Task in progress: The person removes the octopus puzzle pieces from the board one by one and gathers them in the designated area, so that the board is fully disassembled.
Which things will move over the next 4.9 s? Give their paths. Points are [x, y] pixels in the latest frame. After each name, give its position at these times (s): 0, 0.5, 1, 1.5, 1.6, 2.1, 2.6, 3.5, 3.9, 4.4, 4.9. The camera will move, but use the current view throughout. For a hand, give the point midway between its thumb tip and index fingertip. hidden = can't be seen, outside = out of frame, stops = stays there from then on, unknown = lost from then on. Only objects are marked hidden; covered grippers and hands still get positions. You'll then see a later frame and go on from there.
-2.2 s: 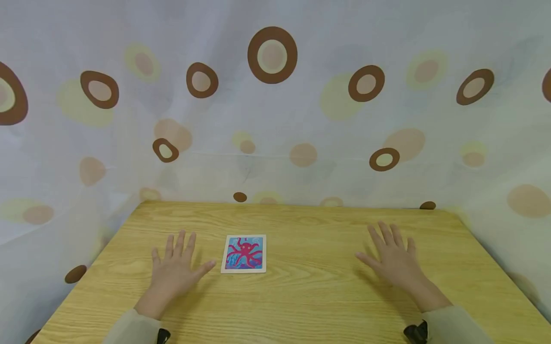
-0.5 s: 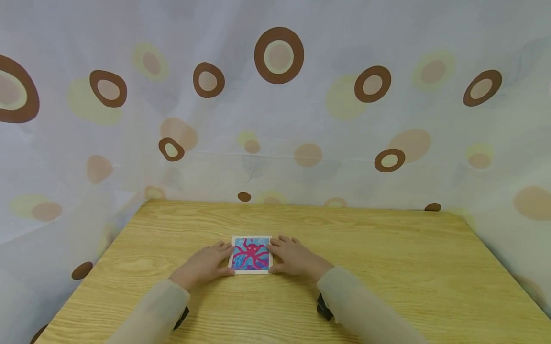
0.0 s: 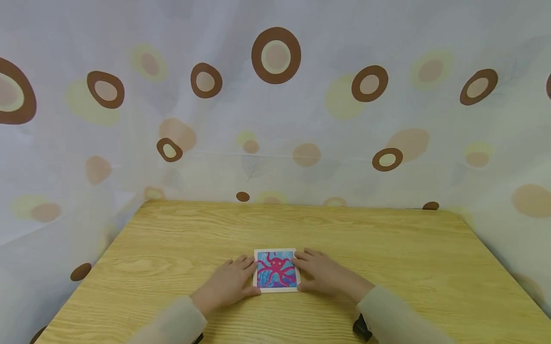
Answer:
wooden octopus puzzle board: [276, 270] [298, 287] stops
blue corner piece with pink tentacle tip: [263, 257] [283, 271] [282, 271] [282, 271] [282, 271] [283, 271] [284, 268] [328, 248] [344, 248] [345, 249] hidden
blue edge piece with octopus head top: [275, 257] [297, 272] hidden hidden hidden hidden [296, 272] stops
mostly light blue corner piece: [288, 257] [310, 273] hidden hidden hidden hidden hidden [309, 272] stops
blue edge piece with pink stripe: [263, 269] [284, 286] stops
mostly pink octopus body piece: [276, 269] [298, 285] stops
blue edge piece with curved pink tentacles: [288, 269] [311, 286] stops
left hand: [266, 273] [286, 292] stops
right hand: [299, 269] [322, 286] [298, 271] [293, 269] [293, 269] [293, 269] [293, 263] [334, 241] [349, 241] [349, 239] [315, 253]

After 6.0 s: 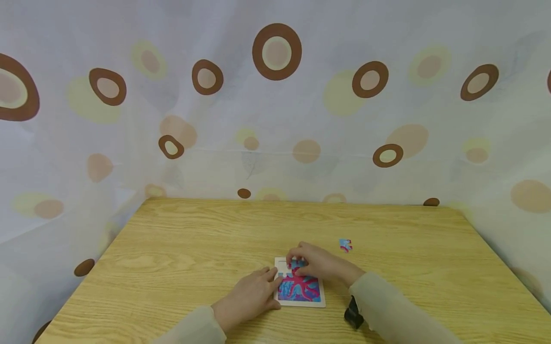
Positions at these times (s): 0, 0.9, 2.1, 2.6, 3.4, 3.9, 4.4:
blue edge piece with octopus head top: [296, 266] [297, 263] [338, 244] [387, 241] [395, 247] stops
right hand: [296, 265] [303, 259] [343, 236] [390, 234] [388, 229] [330, 241] [312, 268]

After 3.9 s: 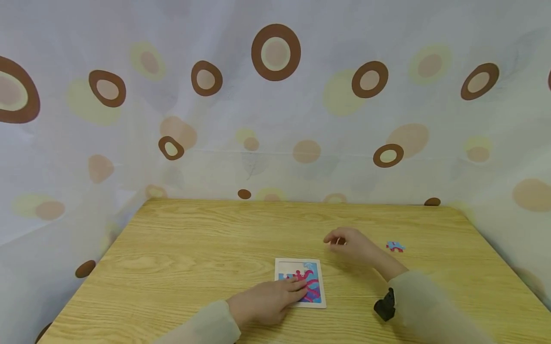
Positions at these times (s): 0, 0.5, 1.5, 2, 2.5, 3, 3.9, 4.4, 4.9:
mostly light blue corner piece: [310, 268] [310, 268] [311, 266] [319, 262] [393, 238] [443, 249] stops
left hand: [305, 294] [304, 295] [304, 294] [304, 294] [305, 294] [305, 294] [305, 294] [302, 285] [287, 273]
right hand: [331, 241] [312, 268] [318, 257] [327, 251] [396, 228] [448, 240] [447, 236] [386, 224] [316, 257]

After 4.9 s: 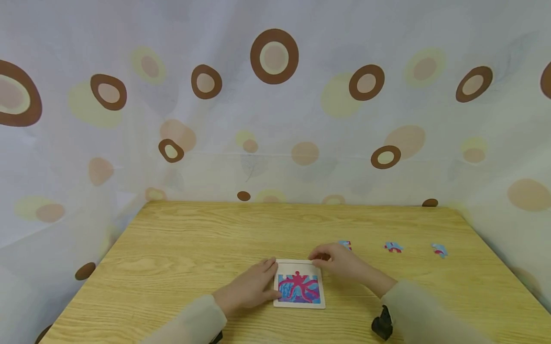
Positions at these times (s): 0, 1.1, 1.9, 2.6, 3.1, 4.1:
blue edge piece with pink stripe: [284, 282] [285, 282] [286, 281] [300, 276] [349, 278] [358, 286]
right hand: [315, 257] [295, 279] [295, 272] [308, 265] [354, 267] [358, 270]

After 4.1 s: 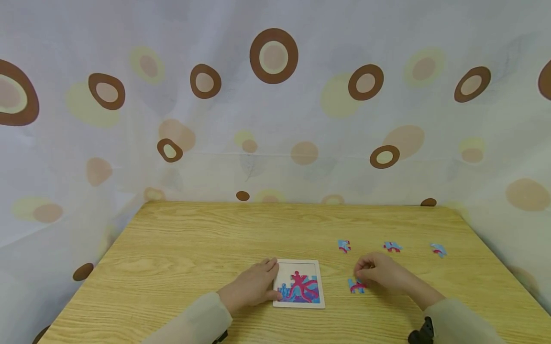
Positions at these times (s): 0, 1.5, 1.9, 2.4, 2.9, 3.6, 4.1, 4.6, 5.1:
mostly pink octopus body piece: [298, 282] [297, 281] [298, 280] [299, 280] [299, 279] [299, 281] [306, 276] [360, 264] [411, 284]
right hand: [357, 270] [302, 272] [304, 268] [306, 266] [305, 270] [306, 272] [313, 265] [365, 254] [411, 273]

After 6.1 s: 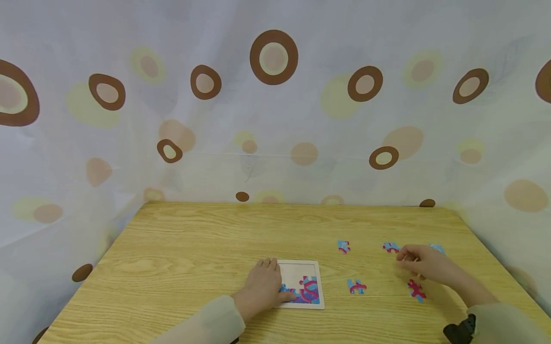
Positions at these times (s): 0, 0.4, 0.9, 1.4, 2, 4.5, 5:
blue edge piece with curved pink tentacles: [309, 283] [309, 283] [309, 283] [310, 283] [310, 286] [468, 292] [472, 294]
right hand: [397, 259] [345, 259] [315, 275] [314, 280] [316, 284] [467, 282] [470, 283]

